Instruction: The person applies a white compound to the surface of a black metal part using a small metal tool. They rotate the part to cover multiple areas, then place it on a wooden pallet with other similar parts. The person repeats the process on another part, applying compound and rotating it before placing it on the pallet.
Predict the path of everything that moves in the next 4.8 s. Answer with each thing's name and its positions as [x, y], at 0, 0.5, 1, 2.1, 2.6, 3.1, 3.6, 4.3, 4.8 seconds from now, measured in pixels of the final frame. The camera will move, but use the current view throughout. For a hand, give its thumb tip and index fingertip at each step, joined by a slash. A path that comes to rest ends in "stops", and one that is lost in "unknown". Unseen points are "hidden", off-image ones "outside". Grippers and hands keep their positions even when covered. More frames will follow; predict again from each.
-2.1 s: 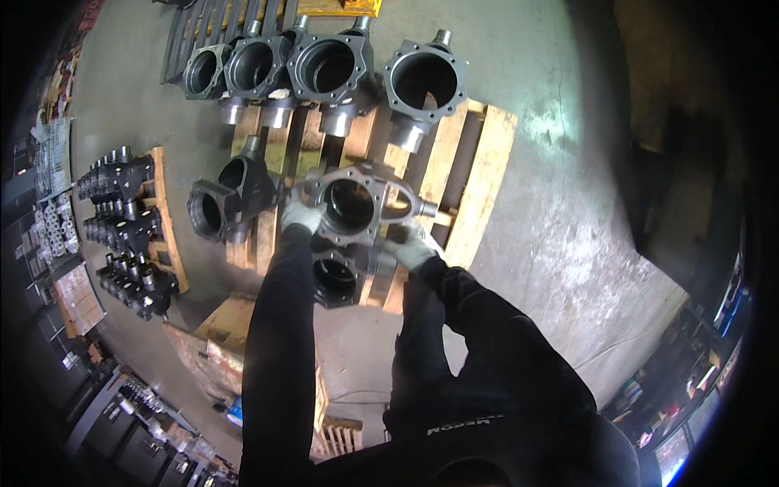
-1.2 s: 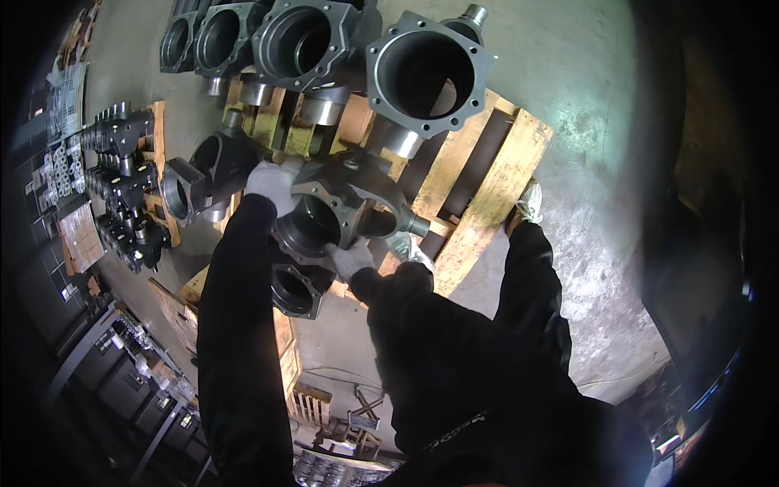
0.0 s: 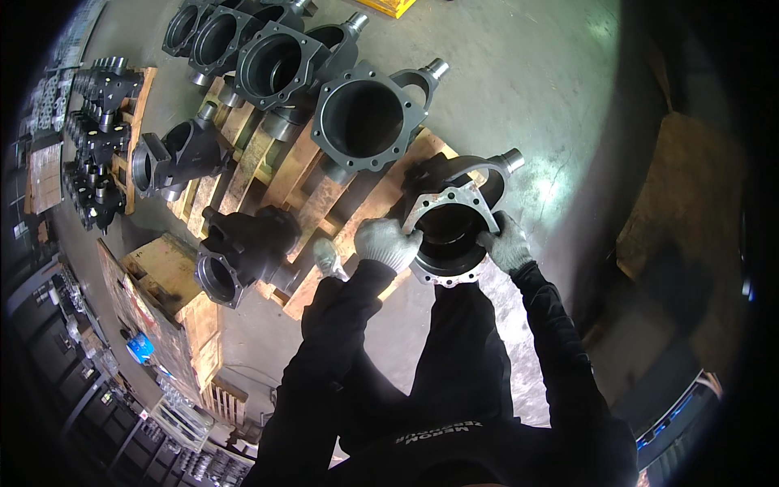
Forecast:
black metal housing with flange and yoke: [453, 225] [459, 194] [468, 190] [445, 197] stops
black metal housing with flange and yoke: [245, 250] [245, 250] [245, 250] [252, 269] [291, 304] [347, 304] [362, 291] [364, 279] [364, 279]
left hand: [417, 234]/[398, 240] [425, 198]/[407, 207] [436, 205]/[400, 200] [243, 283]/[241, 285] [265, 305]/[262, 300] [322, 294]/[316, 285] [339, 275]/[333, 267] [200, 295]/[203, 295] [216, 346]/[222, 356]
right hand: [479, 237]/[489, 225] [483, 197]/[488, 183] [512, 186]/[537, 157] [244, 257]/[241, 240] [307, 316]/[321, 310] [359, 327]/[372, 319] [374, 308]/[387, 305] [403, 329]/[406, 340] [268, 293]/[280, 297]

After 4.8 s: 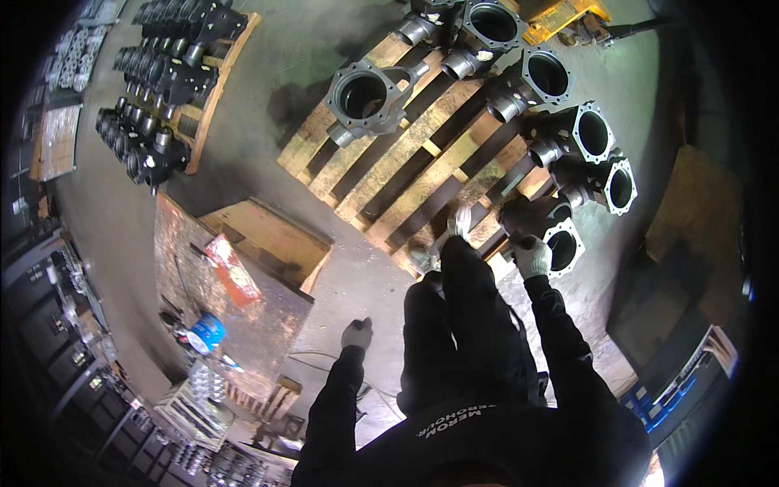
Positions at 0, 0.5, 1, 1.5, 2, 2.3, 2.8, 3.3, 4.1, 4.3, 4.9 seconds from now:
black metal housing with flange and yoke: [368, 100] [368, 100] [369, 115] [367, 114] [420, 163] [458, 181] [486, 195] [484, 204] [489, 194] [491, 193] [510, 203]
left hand: [367, 318]/[366, 330] [340, 157]/[328, 163] [350, 98]/[341, 92] [347, 104]/[337, 97] [410, 144]/[399, 133] [450, 164]/[439, 148] [473, 182]/[457, 170] [474, 191]/[457, 181] [483, 180]/[484, 163] [483, 179]/[488, 162] [500, 187]/[500, 169]
right hand: [511, 239]/[518, 243] [423, 156]/[433, 157] [374, 128]/[387, 144] [378, 134]/[382, 147] [428, 186]/[427, 201] [460, 204]/[459, 216] [496, 218]/[497, 225] [480, 226]/[478, 249] [481, 220]/[486, 231] [485, 223]/[489, 231] [509, 233]/[515, 248]

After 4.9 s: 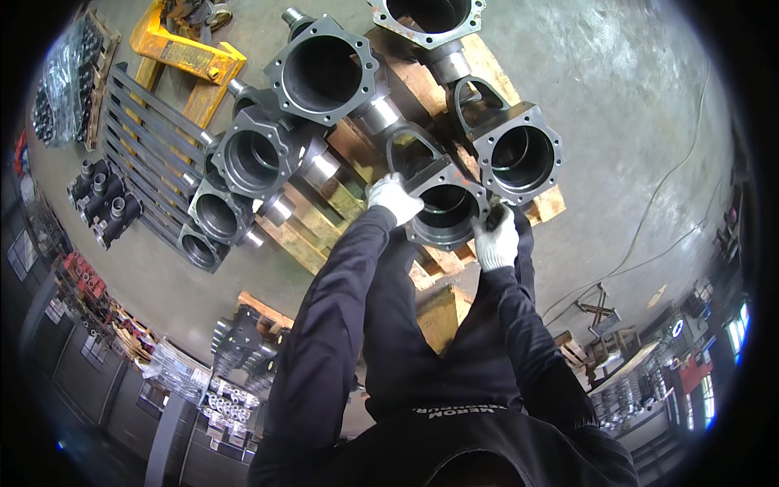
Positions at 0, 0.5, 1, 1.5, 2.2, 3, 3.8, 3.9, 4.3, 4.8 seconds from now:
left hand: [417, 201]/[397, 180] [374, 220]/[352, 202] [299, 360]/[292, 356] outside outside [137, 441]/[135, 454] [86, 411]/[85, 423] [85, 411]/[84, 423] [81, 346]/[74, 351] [112, 261]/[113, 254]
right hand: [473, 219]/[497, 206] [511, 264]/[521, 250] [555, 283]/[559, 263] [486, 220]/[478, 185] [214, 334]/[206, 324] [160, 295]/[155, 286] [177, 288]/[178, 277] [192, 293]/[194, 283] [165, 281]/[168, 272] [164, 278]/[168, 272]

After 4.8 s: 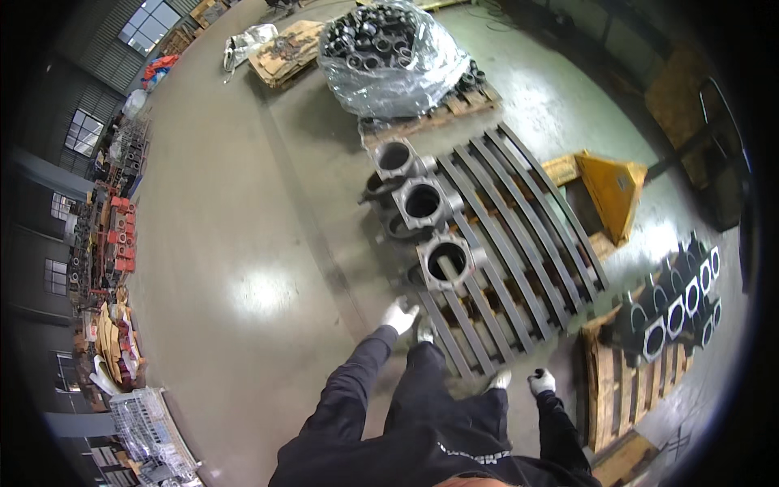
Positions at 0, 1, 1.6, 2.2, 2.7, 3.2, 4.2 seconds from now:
black metal housing with flange and side spigot: [446, 264] [446, 268] [443, 295] [484, 371] [578, 454] [622, 447] [630, 434]
left hand: [419, 307]/[401, 298] [428, 266]/[414, 251] [410, 307]/[413, 287] [456, 359]/[459, 341] [578, 438]/[584, 419] [626, 435]/[629, 422] [635, 425]/[636, 416]
right hand: [529, 377]/[536, 371] [461, 273]/[468, 281] [445, 324]/[450, 326] [487, 391]/[484, 394] [571, 473]/[562, 474] [613, 460]/[606, 462] [621, 447]/[615, 452]

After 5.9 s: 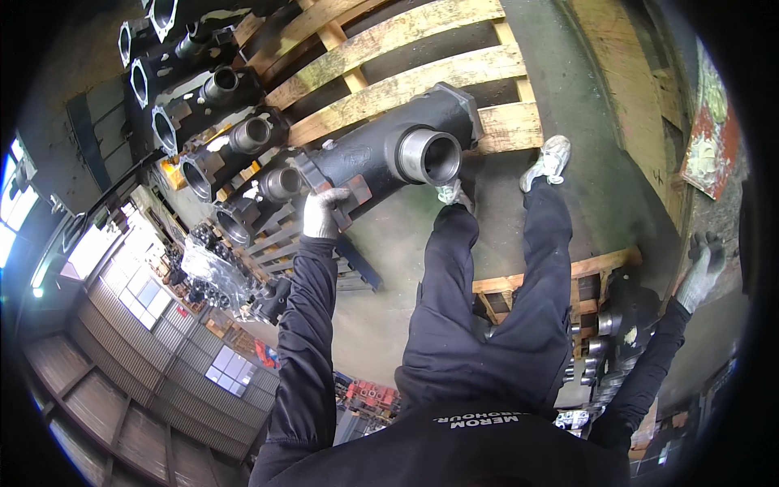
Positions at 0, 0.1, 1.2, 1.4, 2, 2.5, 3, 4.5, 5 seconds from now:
black metal housing with flange and side spigot: [387, 155] [383, 155] [371, 148] [364, 148] [359, 149] [367, 148] [372, 151] stops
small metal putty knife: hidden hidden hidden [705, 235] [703, 209] [695, 187] [464, 151] [443, 144] [432, 150]
left hand: [341, 193]/[342, 190] [332, 192]/[334, 190] [321, 174]/[318, 167] [299, 163]/[298, 163] [293, 164]/[293, 167] [291, 181]/[297, 167] [307, 173]/[306, 171] stops
right hand: [706, 246]/[714, 239] [700, 253]/[708, 241] [690, 257]/[704, 251] [692, 240]/[704, 234] [692, 210]/[698, 193] [691, 211]/[694, 198] [479, 173]/[477, 155] [447, 161]/[451, 146] [436, 165]/[438, 149]

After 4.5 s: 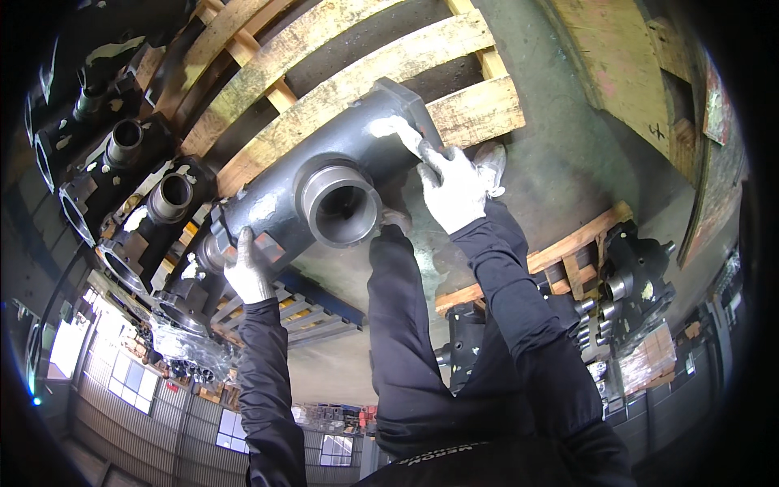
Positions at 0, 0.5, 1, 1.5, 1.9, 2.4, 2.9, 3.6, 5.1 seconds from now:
black metal housing with flange and side spigot: [329, 180] [327, 180] [327, 184] [319, 183] [310, 187] [307, 194] [305, 194] [313, 192] [312, 190]
small metal putty knife: [421, 150] [410, 161] [401, 159] [392, 137] [299, 253] [275, 229] [288, 163] [282, 180] [283, 162]
left hand: [246, 235]/[245, 232] [246, 232]/[247, 234] [250, 232]/[254, 237] [234, 238]/[262, 237] [230, 235]/[260, 227] [236, 229]/[263, 222] [228, 232]/[257, 224] [228, 235]/[255, 232] [231, 237]/[261, 239]
right hand: [427, 171]/[427, 150] [414, 179]/[412, 157] [412, 176]/[408, 153] [409, 174]/[404, 142] [318, 278]/[312, 250] [298, 258]/[281, 232] [317, 157]/[289, 157] [302, 155]/[278, 176] [300, 138]/[278, 156]

